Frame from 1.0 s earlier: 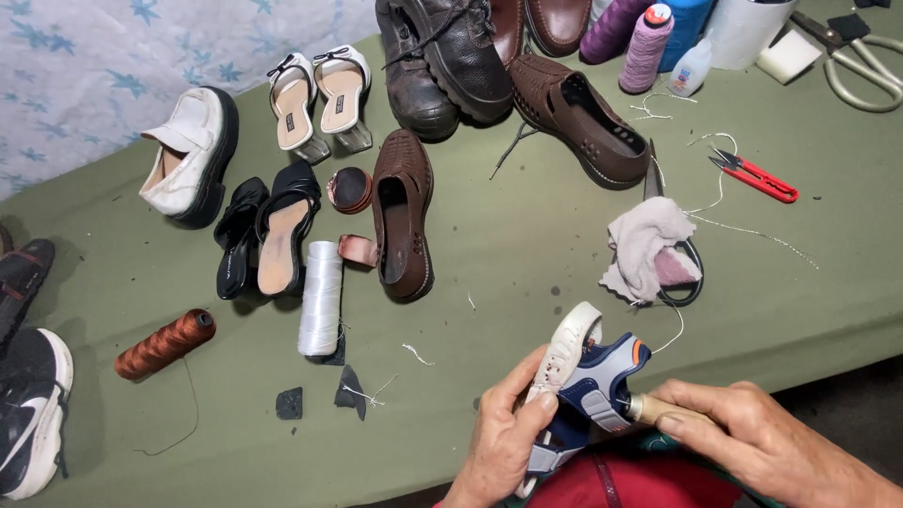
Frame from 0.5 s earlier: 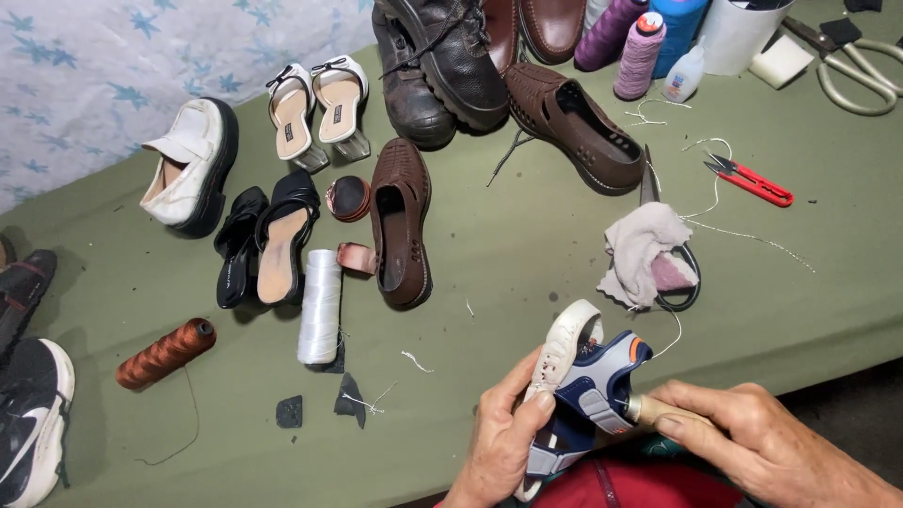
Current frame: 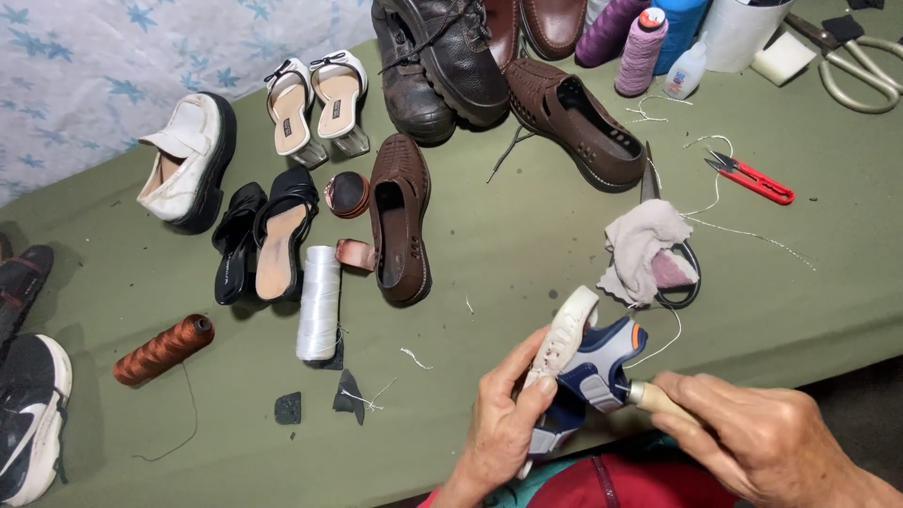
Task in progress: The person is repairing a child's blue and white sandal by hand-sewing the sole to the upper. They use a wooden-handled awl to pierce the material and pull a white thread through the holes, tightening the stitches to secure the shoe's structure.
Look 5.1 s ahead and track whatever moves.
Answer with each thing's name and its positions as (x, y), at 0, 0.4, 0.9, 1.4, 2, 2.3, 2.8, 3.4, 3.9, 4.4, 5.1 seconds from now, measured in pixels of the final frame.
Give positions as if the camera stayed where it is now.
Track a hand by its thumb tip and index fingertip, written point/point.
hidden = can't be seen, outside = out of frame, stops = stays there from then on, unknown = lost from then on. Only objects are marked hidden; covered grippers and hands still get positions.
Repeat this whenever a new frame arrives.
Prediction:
child's blue and white sandal: (576, 374) (583, 338) (590, 351) (591, 356) (589, 371) (583, 371) (571, 364) (565, 361) (565, 362) (561, 358) (571, 367)
wooden-handled awl: (650, 398) (654, 364) (663, 369) (666, 382) (654, 400) (633, 407) (625, 403) (624, 397) stops
left hand: (552, 377)/(561, 329) (554, 338)/(568, 296) (559, 352)/(571, 307) (561, 364)/(567, 315) (548, 371)/(579, 334) (542, 370)/(571, 338) (529, 366)/(553, 324) (523, 362)/(547, 324) (525, 362)/(546, 319) (521, 363)/(541, 316) (534, 365)/(554, 325)
right hand: (660, 413)/(653, 389) (660, 377)/(669, 362) (665, 376)/(685, 354) (679, 405)/(668, 381) (659, 414)/(633, 406) (639, 412)/(618, 427) (623, 415)/(608, 410) (616, 405)/(594, 394) (613, 402)/(620, 399) (616, 410)/(614, 389) (624, 404)/(621, 392)

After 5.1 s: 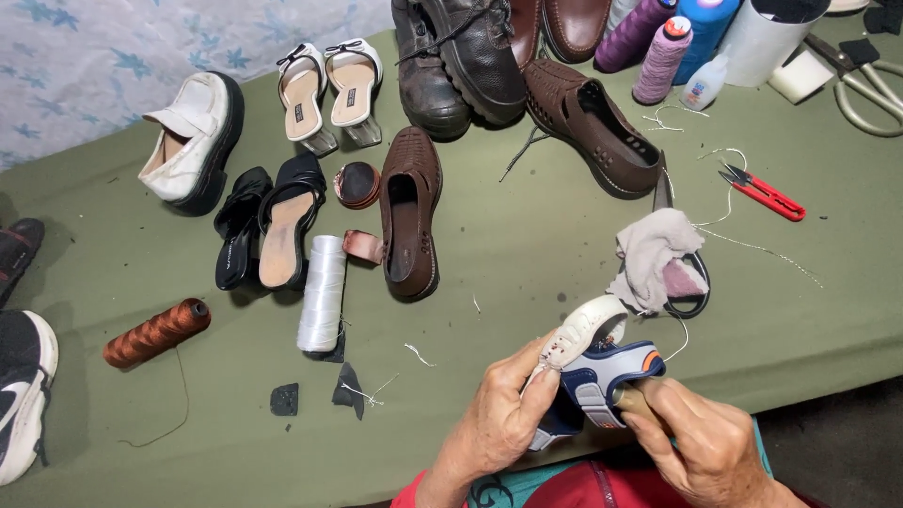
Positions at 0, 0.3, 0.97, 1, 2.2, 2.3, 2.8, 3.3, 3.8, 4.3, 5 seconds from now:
child's blue and white sandal: (590, 371) (580, 363) (574, 369) (573, 368) (584, 374) (584, 372) (586, 371) (579, 379) (585, 374) (592, 352) (595, 359)
wooden-handled awl: (634, 402) (620, 391) (618, 388) (618, 387) (642, 384) (644, 383) (646, 386) (639, 393) (636, 391) (648, 378) (649, 390)
white sewing thread: (686, 339) (686, 339) (686, 339) (686, 339) (556, 331) (551, 350) (542, 357) (584, 323) (618, 316) (586, 290) (586, 290)
left hand: (553, 368)/(572, 328) (546, 358)/(569, 323) (548, 353)/(572, 327) (548, 354)/(572, 328) (546, 365)/(560, 349) (543, 362)/(555, 363) (528, 359)/(523, 376) (538, 321)/(533, 338) (583, 336)/(571, 343) (418, 400)/(428, 378) (556, 377)/(542, 347)
right hand: (636, 412)/(633, 400) (624, 401)/(622, 390) (617, 399)/(609, 389) (617, 399)/(609, 389) (642, 395)/(631, 397) (644, 395)/(632, 397) (647, 397)/(644, 399) (638, 405)/(629, 405) (635, 403)/(627, 398) (647, 393)/(638, 380) (646, 404)/(635, 392)

